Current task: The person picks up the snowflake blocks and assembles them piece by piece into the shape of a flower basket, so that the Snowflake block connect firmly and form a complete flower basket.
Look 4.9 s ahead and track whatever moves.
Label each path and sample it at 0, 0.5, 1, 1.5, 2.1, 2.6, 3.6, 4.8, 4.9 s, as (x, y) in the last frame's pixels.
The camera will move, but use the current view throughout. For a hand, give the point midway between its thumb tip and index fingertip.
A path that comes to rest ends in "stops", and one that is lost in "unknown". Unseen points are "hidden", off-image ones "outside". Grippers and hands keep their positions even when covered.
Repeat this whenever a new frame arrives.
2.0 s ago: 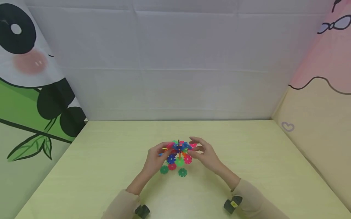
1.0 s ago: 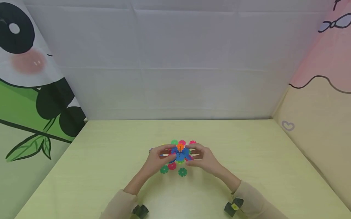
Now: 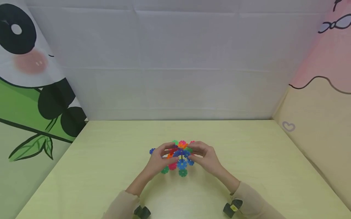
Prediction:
multicolored snowflake block assembly: (180, 155) (177, 153) (173, 153) (173, 154) (176, 155) (176, 155) (171, 146) stops
pink snowflake block: (192, 142) (192, 142) (192, 142) (194, 144) (185, 134) (181, 136) (180, 136) (181, 140) (180, 140)
left hand: (173, 150) (170, 148) (168, 149) (167, 147) (167, 144) (168, 144) (164, 139) stops
right hand: (183, 151) (182, 153) (188, 140) (189, 144) (181, 132) (176, 135) (176, 134) (176, 139) (176, 138)

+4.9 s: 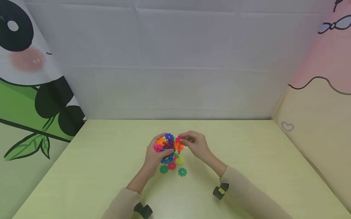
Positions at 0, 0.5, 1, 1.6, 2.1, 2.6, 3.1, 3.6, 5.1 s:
multicolored snowflake block assembly: (168, 148) (158, 149) (161, 150) (167, 145) (168, 145) (169, 143) (170, 143) (173, 149) (168, 147)
pink snowflake block: (178, 140) (169, 140) (171, 139) (177, 135) (178, 134) (177, 133) (178, 132) (174, 136) (167, 133)
orange snowflake block: (179, 147) (180, 146) (182, 144) (184, 141) (183, 140) (183, 139) (182, 138) (183, 140) (177, 135)
left hand: (164, 140) (153, 139) (154, 139) (159, 136) (161, 136) (162, 136) (162, 136) (162, 137) (158, 136)
right hand: (175, 138) (176, 144) (177, 145) (178, 140) (178, 138) (178, 137) (178, 137) (178, 138) (182, 139)

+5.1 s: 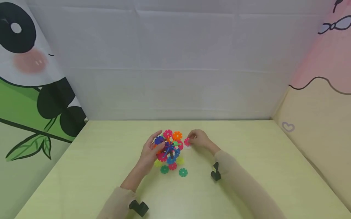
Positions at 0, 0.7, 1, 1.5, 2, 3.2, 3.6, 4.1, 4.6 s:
multicolored snowflake block assembly: (168, 147) (173, 147) (174, 146) (174, 146) (176, 146) (163, 151) (162, 153) (166, 149) (171, 147)
pink snowflake block: (168, 134) (174, 134) (174, 134) (174, 135) (175, 137) (156, 144) (156, 145) (159, 142) (164, 139)
orange snowflake block: (177, 136) (183, 135) (182, 135) (182, 135) (182, 134) (162, 139) (161, 141) (165, 137) (170, 135)
pink snowflake block: (188, 142) (190, 140) (188, 142) (186, 141) (188, 140) (170, 140) (170, 142) (174, 138) (179, 136)
white snowflake block: (188, 147) (188, 147) (188, 147) (188, 147) (188, 147) (188, 147) (187, 147) (191, 141) (188, 142)

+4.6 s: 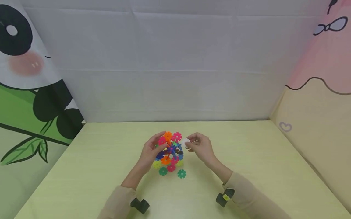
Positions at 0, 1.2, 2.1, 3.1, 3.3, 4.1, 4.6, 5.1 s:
multicolored snowflake block assembly: (169, 148) (172, 148) (176, 148) (177, 158) (176, 158) (160, 154) (162, 153) (175, 153)
pink snowflake block: (162, 141) (163, 143) (167, 143) (168, 162) (167, 162) (149, 158) (152, 157) (166, 158)
orange snowflake block: (168, 136) (168, 136) (172, 136) (168, 150) (167, 149) (149, 145) (152, 145) (165, 145)
pink snowflake block: (177, 137) (177, 135) (181, 135) (176, 145) (174, 146) (156, 141) (158, 140) (171, 141)
white snowflake block: (186, 143) (185, 140) (187, 139) (185, 145) (183, 145) (165, 142) (167, 141) (181, 141)
dark green snowflake block: (182, 174) (182, 174) (182, 174) (182, 174) (182, 174) (182, 174) (187, 168) (191, 145)
left hand: (162, 138) (165, 139) (170, 138) (170, 146) (169, 146) (151, 141) (153, 141) (166, 141)
right hand: (181, 141) (180, 139) (182, 139) (179, 143) (178, 144) (176, 173) (182, 165) (186, 144)

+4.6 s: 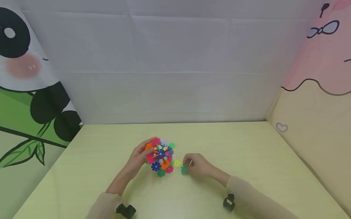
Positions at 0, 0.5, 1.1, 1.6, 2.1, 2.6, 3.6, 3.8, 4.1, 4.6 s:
multicolored snowflake block assembly: (160, 155) (173, 155) (174, 156) (173, 156) (174, 157) (175, 154) (170, 161) (163, 160) (158, 160) (158, 160)
pink snowflake block: (150, 158) (163, 159) (167, 162) (167, 163) (168, 165) (170, 163) (170, 175) (162, 173) (157, 174) (156, 174)
orange snowflake block: (149, 146) (162, 147) (164, 149) (165, 150) (166, 152) (165, 150) (161, 169) (154, 168) (148, 169) (148, 168)
pink snowflake block: (156, 142) (169, 142) (170, 144) (169, 143) (171, 145) (170, 144) (160, 157) (153, 155) (147, 156) (147, 156)
white snowflake block: (165, 142) (178, 142) (179, 142) (178, 142) (179, 144) (178, 140) (166, 149) (158, 148) (153, 149) (152, 148)
dark green snowflake block: (184, 170) (188, 146) (185, 148) (184, 146) (183, 148) (185, 144) (175, 148) (168, 147) (163, 148) (163, 147)
left hand: (150, 142) (163, 142) (166, 144) (167, 145) (168, 148) (168, 143) (164, 152) (157, 151) (152, 151) (151, 150)
right hand: (179, 167) (183, 145) (180, 147) (180, 145) (180, 147) (180, 143) (174, 146) (174, 145) (172, 160) (175, 161)

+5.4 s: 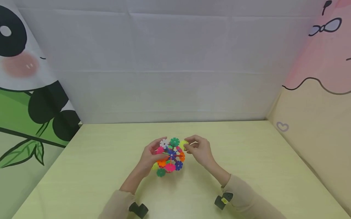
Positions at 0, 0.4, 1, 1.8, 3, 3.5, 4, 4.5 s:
multicolored snowflake block assembly: (171, 155) (172, 155) (172, 158) (151, 155) (158, 151) (170, 146) stops
pink snowflake block: (170, 168) (173, 168) (175, 172) (153, 168) (160, 163) (175, 159) stops
orange snowflake block: (162, 164) (165, 165) (165, 169) (143, 166) (151, 161) (165, 158) stops
pink snowflake block: (160, 151) (162, 153) (162, 156) (139, 154) (146, 149) (159, 147) stops
white snowflake block: (164, 144) (165, 145) (165, 148) (142, 146) (149, 142) (161, 139) stops
dark green snowflake block: (174, 142) (174, 143) (174, 145) (151, 142) (158, 138) (169, 135) stops
yellow snowflake block: (184, 144) (182, 145) (182, 148) (161, 145) (167, 141) (178, 137) stops
pink snowflake block: (168, 152) (168, 152) (168, 152) (168, 152) (178, 143) (186, 142) (185, 141) (182, 142)
left hand: (163, 145) (165, 146) (167, 151) (144, 148) (151, 144) (163, 141) stops
right hand: (179, 143) (179, 144) (178, 148) (171, 145) (174, 142) (183, 140) (181, 140) (178, 141)

